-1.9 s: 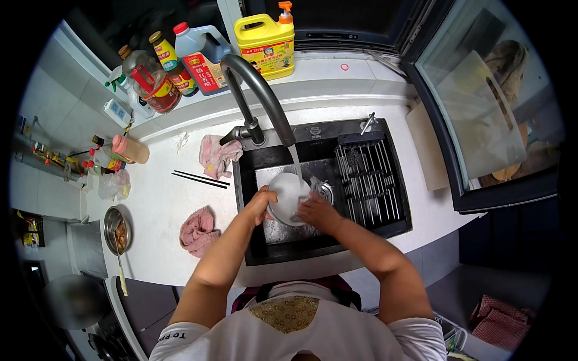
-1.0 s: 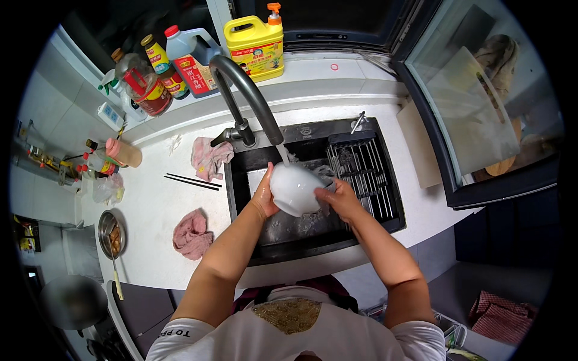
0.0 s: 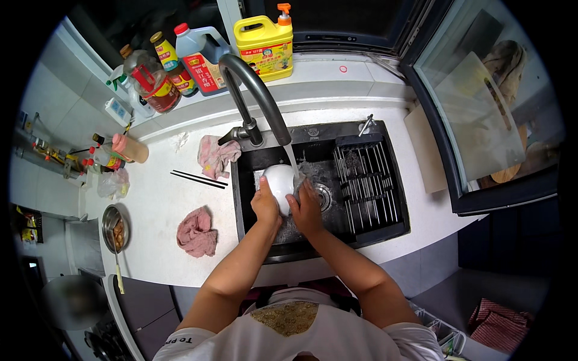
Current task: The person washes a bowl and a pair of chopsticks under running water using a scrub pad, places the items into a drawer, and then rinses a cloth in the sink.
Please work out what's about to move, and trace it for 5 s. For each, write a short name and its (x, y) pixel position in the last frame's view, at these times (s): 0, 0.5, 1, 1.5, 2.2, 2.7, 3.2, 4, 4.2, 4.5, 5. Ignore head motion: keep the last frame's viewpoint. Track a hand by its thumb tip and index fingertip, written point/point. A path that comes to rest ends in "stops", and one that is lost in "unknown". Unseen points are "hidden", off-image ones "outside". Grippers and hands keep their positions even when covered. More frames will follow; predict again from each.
white bowl: (280, 188) (294, 195) (298, 180) (294, 185) (289, 199) (290, 201) (301, 194) (284, 183) (293, 188) (298, 196) (294, 179)
gray scrub pad: (300, 183) (303, 167) (296, 185) (289, 203) (304, 193) (322, 192) (314, 184) (299, 170) (311, 170) (328, 172) (352, 173)
left hand: (261, 177)/(275, 185) (269, 176)/(280, 188) (282, 179)/(283, 178) (293, 186)/(282, 183) (275, 201)/(278, 187) (270, 194)/(281, 193) (283, 172)/(291, 182) (271, 171)/(282, 172) (281, 172)/(290, 173) (282, 180)/(287, 181) (303, 202)/(301, 194)
right hand: (289, 197)/(300, 180) (306, 168)/(300, 169) (307, 168)/(304, 170) (282, 212)/(286, 203) (305, 213)/(299, 205) (306, 223)/(308, 219) (330, 178)/(322, 179) (289, 193)/(299, 175) (302, 173)/(304, 167) (319, 167)/(320, 179) (315, 169)/(325, 171)

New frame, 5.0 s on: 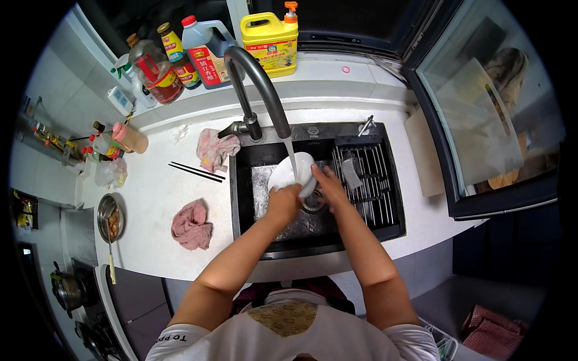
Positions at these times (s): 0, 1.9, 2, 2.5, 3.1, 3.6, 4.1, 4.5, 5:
white bowl: (293, 176) (290, 194) (289, 199) (301, 201) (296, 186) (291, 200) (304, 195) (299, 197) (230, 188)
left hand: (300, 199)/(299, 191) (276, 195)/(279, 188) (275, 192)/(280, 192) (302, 179)/(302, 172) (291, 185)/(287, 184) (276, 209)/(284, 197) (277, 169)/(255, 161) (252, 152)/(231, 138) (214, 184)/(214, 183)
right hand: (314, 167)/(323, 169) (297, 219)/(293, 214) (311, 215)/(308, 210) (305, 186)/(301, 187) (299, 186)/(297, 190) (323, 217)/(312, 206) (322, 210)/(327, 197) (322, 217)/(322, 192) (254, 195)/(255, 180)

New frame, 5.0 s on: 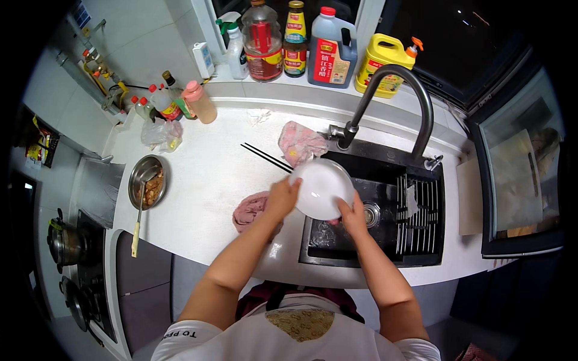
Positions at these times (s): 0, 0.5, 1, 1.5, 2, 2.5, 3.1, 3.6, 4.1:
white bowl: (322, 189) (233, 160) stops
pair of black chopsticks: (267, 157) (276, 164) (295, 189) (370, 184) (366, 201) (394, 202) (311, 195) (323, 216) (333, 234)
dark metal faucet handle: (334, 132) (334, 132) (334, 132) (324, 131) (311, 132) (315, 132) (331, 132) stops
left hand: (300, 180)/(295, 179) (228, 180)/(233, 181) (240, 175)/(247, 183) (320, 142)/(322, 124) (351, 187)/(356, 186) (324, 134)/(308, 129) (314, 184)/(321, 190) (316, 222)/(308, 200) (287, 268)/(282, 240)
right hand: (342, 201)/(344, 187) (294, 179)/(297, 172) (326, 203)/(326, 200) (384, 196)/(382, 194) (383, 218)/(384, 215) (407, 217)/(407, 212) (347, 232)/(348, 223) (312, 216)/(315, 213) (343, 227)/(343, 228)

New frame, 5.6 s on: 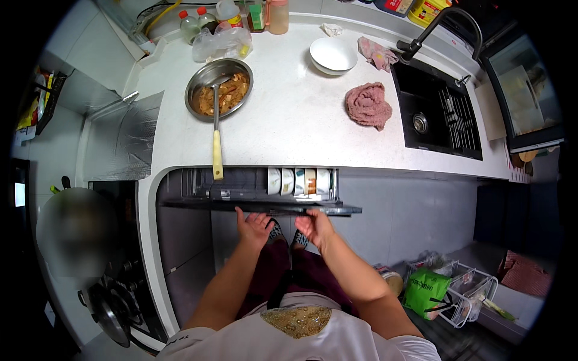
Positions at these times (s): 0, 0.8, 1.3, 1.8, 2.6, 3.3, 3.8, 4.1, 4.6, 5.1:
white bowl: (332, 56) (332, 56) (332, 56) (334, 55) (363, 138) (208, 205) (213, 205) (207, 206) (195, 207) (195, 207)
gray dish drawer: (262, 206) (253, 238) (253, 238) (253, 238) (253, 238) (253, 238) (253, 238) (253, 238) (257, 236) (261, 180)
left hand: (234, 207)/(258, 209) (300, 233)/(302, 234) (291, 195)/(291, 196) (290, 184)/(291, 185) (320, 193)/(291, 164) (216, 208)/(211, 209) (214, 203)/(213, 206) (206, 204)/(205, 207) (234, 248)/(234, 251) (234, 191)/(235, 185)
right hand: (308, 211)/(303, 214) (305, 184)/(304, 183) (305, 191)/(307, 190) (336, 67)/(330, 73) (377, 159)/(370, 159) (237, 229)/(236, 230) (229, 235)/(229, 236) (237, 236)/(236, 237) (263, 246)/(261, 248) (277, 189)/(275, 186)

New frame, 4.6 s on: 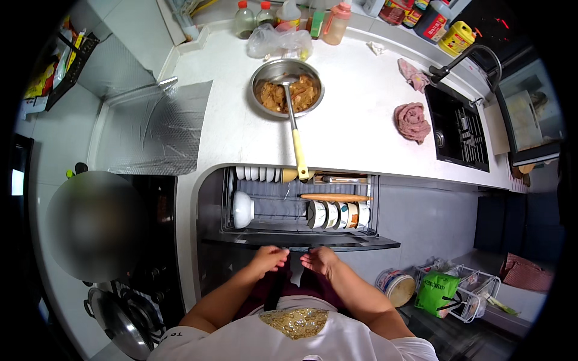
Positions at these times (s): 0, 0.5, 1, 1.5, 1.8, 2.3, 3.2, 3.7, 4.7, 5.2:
dusty pink cloth: (412, 123) (412, 123) (412, 123) (367, 124) (368, 76) (409, 133) (447, 139) (445, 126) (442, 126) (442, 134)
gray dish drawer: (301, 240) (307, 185) (313, 183) hidden hidden hidden hidden hidden hidden hidden
left hand: (288, 252)/(284, 255) (285, 194)/(284, 188) (283, 178)/(282, 177) (359, 131)/(357, 117) (356, 141)/(343, 120) (357, 136)/(343, 116) (433, 101)/(435, 86) (442, 97)/(438, 86) (440, 118)/(441, 121) (441, 120)/(441, 125)
right hand: (310, 249)/(306, 252) (326, 193)/(324, 191) (369, 157)/(365, 153) (358, 145)/(359, 127) (369, 82)/(374, 72) (407, 139)/(414, 131) (453, 140)/(451, 139) (457, 117)/(452, 113) (450, 125)/(444, 123) (446, 124)/(438, 122)

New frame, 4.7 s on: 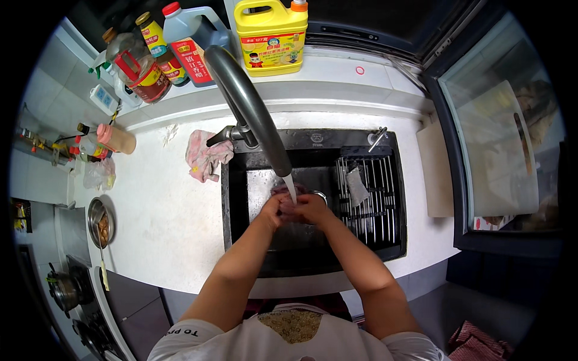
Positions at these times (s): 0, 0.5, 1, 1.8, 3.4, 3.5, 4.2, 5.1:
dusty pink cloth: (289, 203) (290, 215) (291, 216) (292, 218) (281, 243) (281, 243) (292, 229) (311, 133)
left hand: (285, 190)/(295, 191) (284, 196)/(292, 199) (285, 201)/(294, 206) (289, 202)/(291, 201) (302, 254)/(303, 241) (303, 253)/(303, 242) (292, 228)/(287, 221) (283, 114)/(309, 108)
right hand: (291, 206)/(294, 197) (299, 198)/(288, 195) (293, 201)/(294, 206) (298, 207)/(304, 196) (278, 217)/(288, 216) (279, 217)/(288, 217) (297, 223)/(301, 213) (337, 130)/(341, 117)

